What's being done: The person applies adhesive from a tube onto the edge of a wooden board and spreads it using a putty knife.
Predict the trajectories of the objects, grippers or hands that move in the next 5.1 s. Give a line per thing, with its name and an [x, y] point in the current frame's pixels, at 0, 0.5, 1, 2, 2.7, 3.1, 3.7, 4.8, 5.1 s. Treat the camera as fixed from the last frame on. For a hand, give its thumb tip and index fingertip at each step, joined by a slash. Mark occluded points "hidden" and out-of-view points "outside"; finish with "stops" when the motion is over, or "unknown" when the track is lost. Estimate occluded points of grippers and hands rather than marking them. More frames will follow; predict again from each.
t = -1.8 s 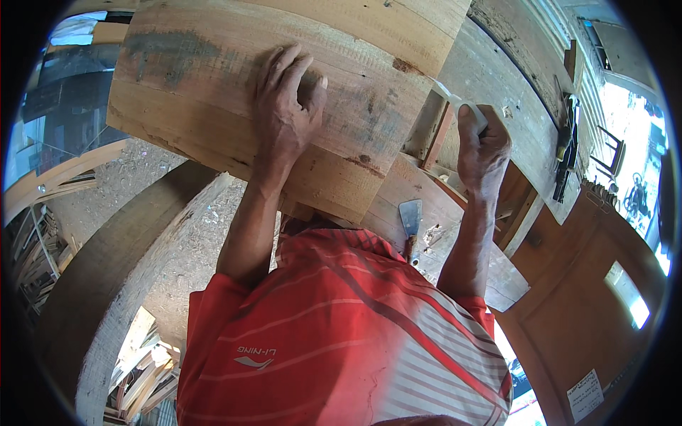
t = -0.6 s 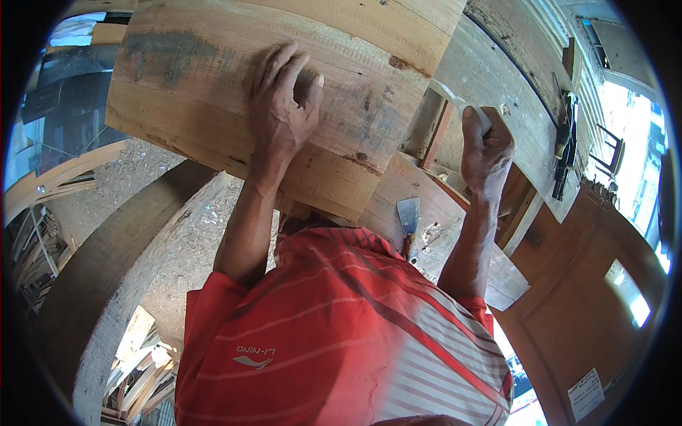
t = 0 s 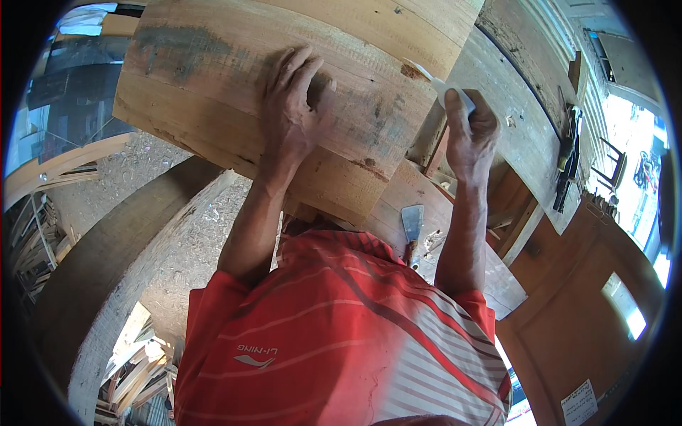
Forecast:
small white glue bottle with long nozzle: [450, 94] [426, 75] [433, 81] [435, 82] [439, 85] [439, 86] [443, 89] [451, 96] [454, 98]
right hand: [450, 90]/[446, 102] [423, 71]/[425, 86] [430, 76]/[430, 89] [432, 79]/[433, 91] [436, 82]/[437, 96] [437, 82]/[437, 96] [441, 85]/[441, 99] [450, 92]/[448, 105] [453, 94]/[451, 106]

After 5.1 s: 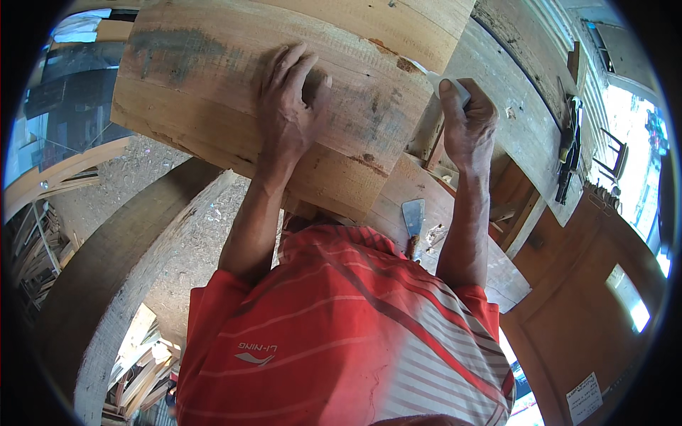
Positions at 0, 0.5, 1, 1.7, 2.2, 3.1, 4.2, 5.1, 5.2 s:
small white glue bottle with long nozzle: [447, 87] [447, 87] [449, 89] [403, 60] [391, 53] hidden [398, 58] stops
right hand: [445, 83]/[444, 96] [445, 84]/[445, 96] [448, 84]/[446, 94] [402, 54]/[398, 64] [390, 47]/[389, 56] unknown

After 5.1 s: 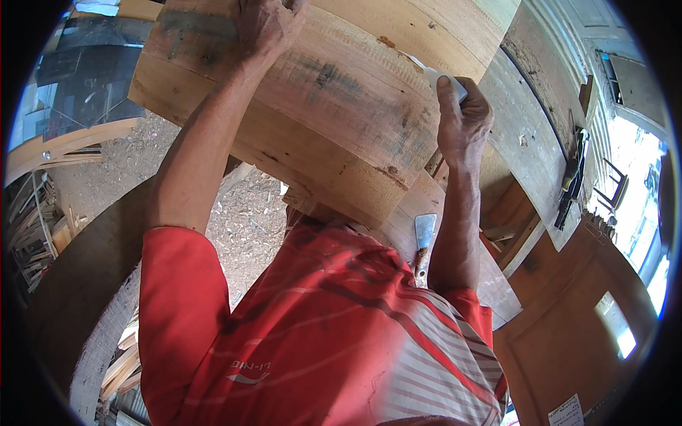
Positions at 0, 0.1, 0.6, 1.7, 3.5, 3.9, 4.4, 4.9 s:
small white glue bottle with long nozzle: [442, 83] [440, 83] [440, 82] [444, 86] [444, 86] [408, 52] stops
right hand: [443, 77]/[440, 88] [441, 77]/[439, 87] [439, 77]/[438, 88] [444, 81]/[442, 93] [445, 79]/[441, 91] [405, 46]/[406, 61] stops

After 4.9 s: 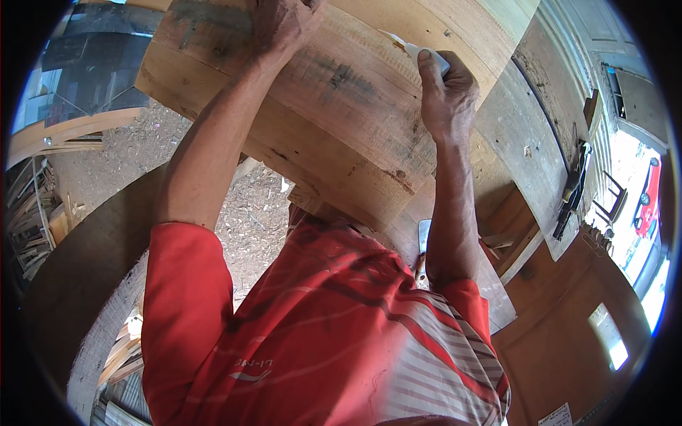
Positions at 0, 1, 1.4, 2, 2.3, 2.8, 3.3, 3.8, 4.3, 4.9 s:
small white glue bottle with long nozzle: [424, 58] [428, 63] [429, 62] [431, 65] [431, 66] [432, 68] [435, 70] [437, 72] [439, 74] [469, 149]
right hand: [423, 54]/[422, 65] [425, 59]/[426, 70] [426, 58]/[427, 69] [429, 62]/[429, 73] [428, 62]/[429, 73] [430, 63]/[431, 75] [433, 67]/[434, 78] [435, 69]/[436, 81] [436, 70]/[436, 82] [475, 145]/[457, 143]

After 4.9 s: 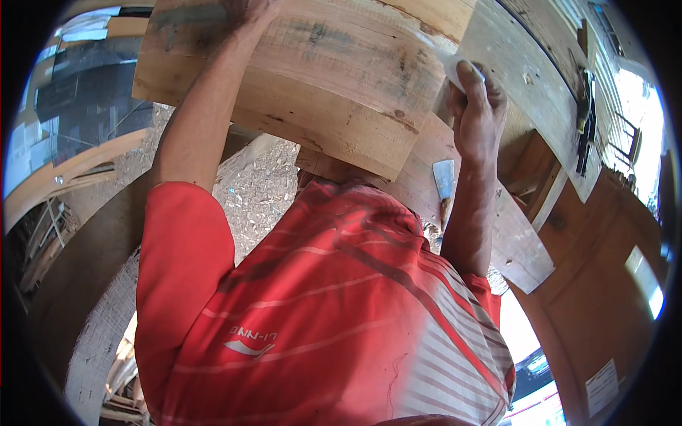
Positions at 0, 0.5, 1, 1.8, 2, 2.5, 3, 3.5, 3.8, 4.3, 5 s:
small white glue bottle with long nozzle: [460, 72] [421, 167] [427, 165] [408, 158] [403, 152] [393, 145] [390, 140] [395, 144] stops
left hand: outside outside [341, 165]/[336, 123] [314, 164]/[315, 136] [309, 153]/[300, 110] stops
right hand: [464, 66]/[448, 71] [426, 166]/[411, 163] [432, 164]/[419, 158] [414, 155]/[401, 150] [407, 149]/[397, 144] [395, 141]/[386, 140] [391, 136]/[383, 136] [398, 138]/[387, 138] stops

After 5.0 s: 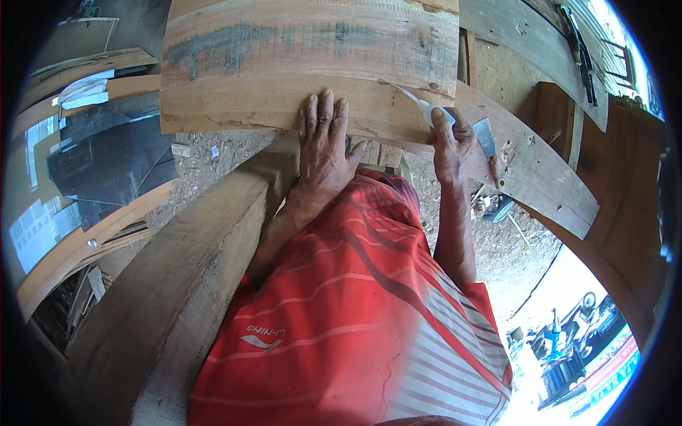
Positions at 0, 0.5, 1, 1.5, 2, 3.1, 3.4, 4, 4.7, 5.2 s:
small white glue bottle with long nozzle: [436, 115] [438, 117] [440, 118] [441, 118] [443, 118] [447, 121] [448, 121] [451, 122] stops
right hand: [437, 108]/[427, 113] [440, 111]/[430, 114] [441, 112]/[431, 115] [443, 112]/[433, 115] [445, 112]/[435, 116] [450, 114]/[440, 116] [451, 115]/[441, 118] [455, 117]/[444, 118] stops

